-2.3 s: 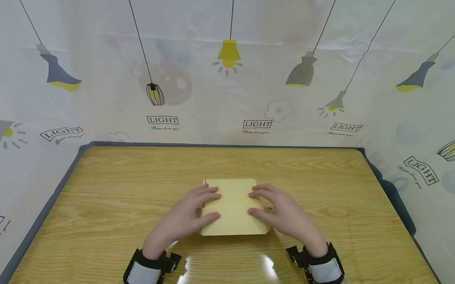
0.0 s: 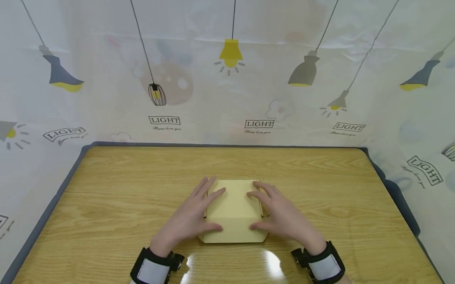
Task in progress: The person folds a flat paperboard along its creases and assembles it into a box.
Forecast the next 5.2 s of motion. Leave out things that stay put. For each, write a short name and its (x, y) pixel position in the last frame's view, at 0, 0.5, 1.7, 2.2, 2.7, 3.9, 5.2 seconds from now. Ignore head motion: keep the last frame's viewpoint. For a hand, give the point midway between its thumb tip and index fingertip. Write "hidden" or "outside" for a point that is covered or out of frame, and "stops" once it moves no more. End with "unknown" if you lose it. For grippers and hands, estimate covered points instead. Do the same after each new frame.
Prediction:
yellow cardboard box: (234, 210) (234, 208) (238, 203) stops
left hand: (225, 206) (221, 206) (223, 208) (222, 204) (221, 203) (218, 204) (215, 194)
right hand: (248, 208) (248, 202) (252, 198) (252, 196) (252, 197) (256, 206) (263, 196)

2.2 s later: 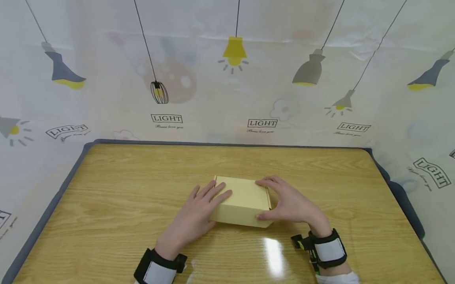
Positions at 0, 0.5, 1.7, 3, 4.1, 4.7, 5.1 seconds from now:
left hand: (224, 203) (223, 203) (220, 204) (217, 193) (207, 186) stops
right hand: (254, 196) (255, 198) (258, 206) (266, 196) (276, 190) (270, 195) (266, 195)

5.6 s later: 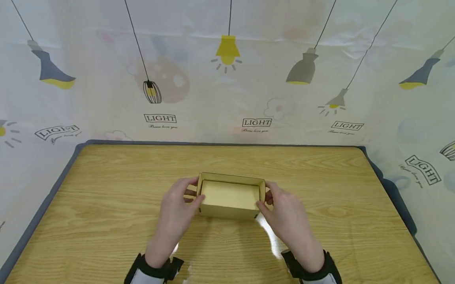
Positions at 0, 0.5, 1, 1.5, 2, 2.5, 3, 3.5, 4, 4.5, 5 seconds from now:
right hand: (259, 192) (259, 193) (258, 193) (257, 196) (261, 185) (260, 182) (260, 182) (260, 182) (260, 182) (256, 185) (250, 194)

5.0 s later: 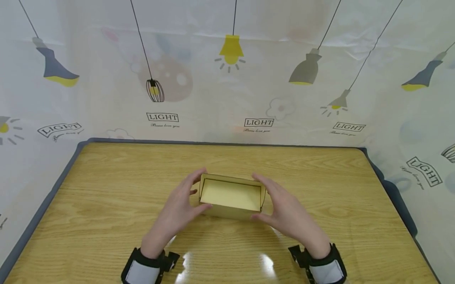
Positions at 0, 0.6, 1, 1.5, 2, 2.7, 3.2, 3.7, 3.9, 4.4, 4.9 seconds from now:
left hand: (211, 186) (212, 190) (212, 192) (212, 194) (212, 197) (212, 200) (211, 202) (210, 203) (211, 202) (213, 195) (211, 194)
right hand: (251, 194) (251, 196) (251, 197) (251, 198) (251, 201) (251, 202) (251, 204) (251, 204) (251, 203) (251, 196) (250, 194)

